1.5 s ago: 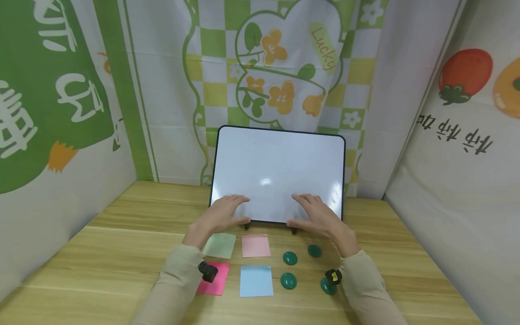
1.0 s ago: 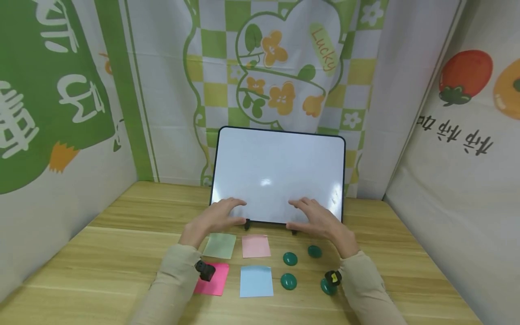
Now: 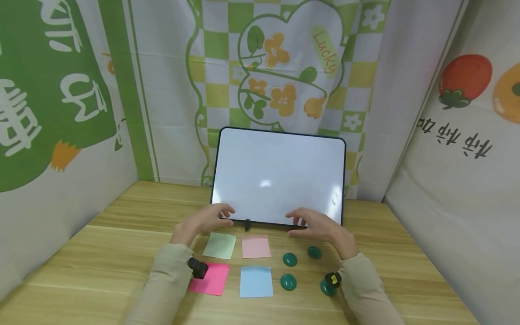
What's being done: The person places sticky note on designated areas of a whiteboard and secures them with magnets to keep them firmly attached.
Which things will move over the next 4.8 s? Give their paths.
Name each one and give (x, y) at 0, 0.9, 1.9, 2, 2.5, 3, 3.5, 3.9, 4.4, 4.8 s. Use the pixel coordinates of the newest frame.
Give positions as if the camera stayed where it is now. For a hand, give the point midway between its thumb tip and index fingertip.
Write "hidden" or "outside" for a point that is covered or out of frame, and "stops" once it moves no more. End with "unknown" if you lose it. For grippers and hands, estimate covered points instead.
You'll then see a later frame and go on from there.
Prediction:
left hand: (228, 216) (221, 224) (216, 229) stops
right hand: (280, 224) (279, 233) (279, 241) (279, 242) (279, 246) (281, 251) (281, 255) stops

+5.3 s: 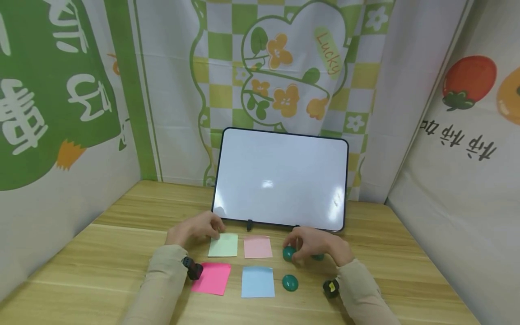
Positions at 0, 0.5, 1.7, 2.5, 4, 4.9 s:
light green sticky note: (223, 245) (226, 242) (234, 222) (238, 215) (240, 199) (239, 193)
round green magnet: (289, 254) (287, 247) (282, 231) (280, 226) (263, 205) (255, 194)
left hand: (215, 232) (216, 229) (223, 209) (227, 203) (229, 187) (229, 181)
right hand: (281, 251) (278, 246) (274, 232) (271, 226) (255, 205) (248, 193)

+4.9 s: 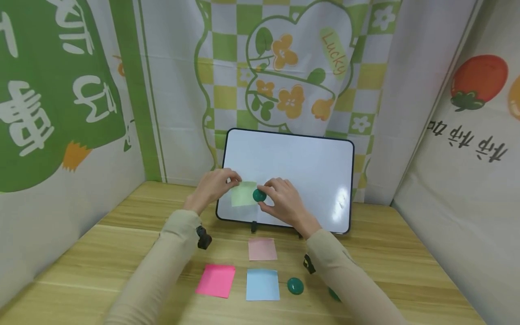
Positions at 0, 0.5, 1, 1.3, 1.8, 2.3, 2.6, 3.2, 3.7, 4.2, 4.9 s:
round green magnet: (259, 195) (254, 190) (253, 188) (253, 188) (252, 185) (252, 184) (249, 184) stops
right hand: (252, 194) (247, 190) (246, 189) (247, 188) (246, 186) (245, 184) (242, 183) stops

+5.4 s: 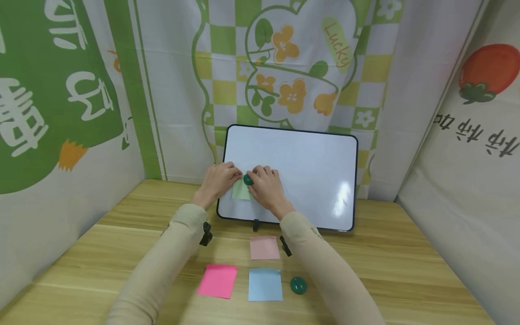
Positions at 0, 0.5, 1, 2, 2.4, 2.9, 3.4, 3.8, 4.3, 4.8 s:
left hand: (235, 175) (235, 177) (235, 181) (237, 191) (236, 195) (235, 200) (234, 205) (234, 209) (234, 214) (233, 218)
right hand: (241, 178) (241, 180) (243, 182) (249, 193) (250, 198) (255, 205) (259, 213) (262, 219) (267, 225) (271, 230)

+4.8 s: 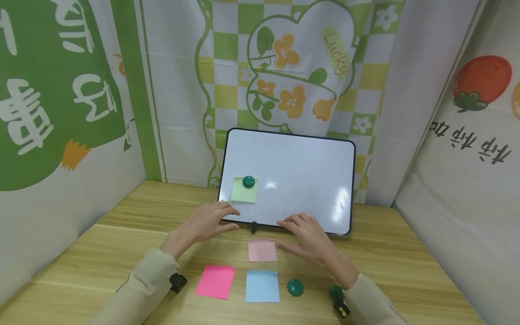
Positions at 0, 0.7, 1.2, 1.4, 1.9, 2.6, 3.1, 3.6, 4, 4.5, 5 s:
left hand: (232, 220) (233, 224) (232, 228) (231, 230) (229, 238) (224, 247) (223, 250) (220, 255) (217, 257) (215, 262) (211, 266)
right hand: (269, 232) (273, 237) (275, 244) (276, 247) (277, 256) (279, 263) (281, 268) (282, 270) (283, 271) (283, 273) (283, 275)

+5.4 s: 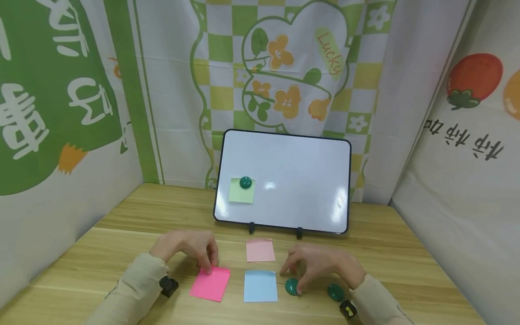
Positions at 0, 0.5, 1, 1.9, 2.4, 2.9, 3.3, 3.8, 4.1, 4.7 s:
hot pink sticky note: (210, 283) (211, 280) (212, 279) (214, 278) (218, 274) (223, 266) (228, 260) (230, 254) (234, 248) (246, 234)
round green magnet: (292, 286) (291, 282) (290, 283) (289, 280) (289, 277) (290, 273) (289, 267) (287, 258) (287, 252) (283, 240)
left hand: (206, 267) (207, 265) (206, 265) (208, 263) (211, 258) (217, 250) (220, 245) (222, 240) (226, 234) (236, 221)
right hand: (281, 279) (281, 279) (282, 280) (281, 278) (281, 276) (282, 271) (281, 265) (278, 259) (279, 253) (275, 241)

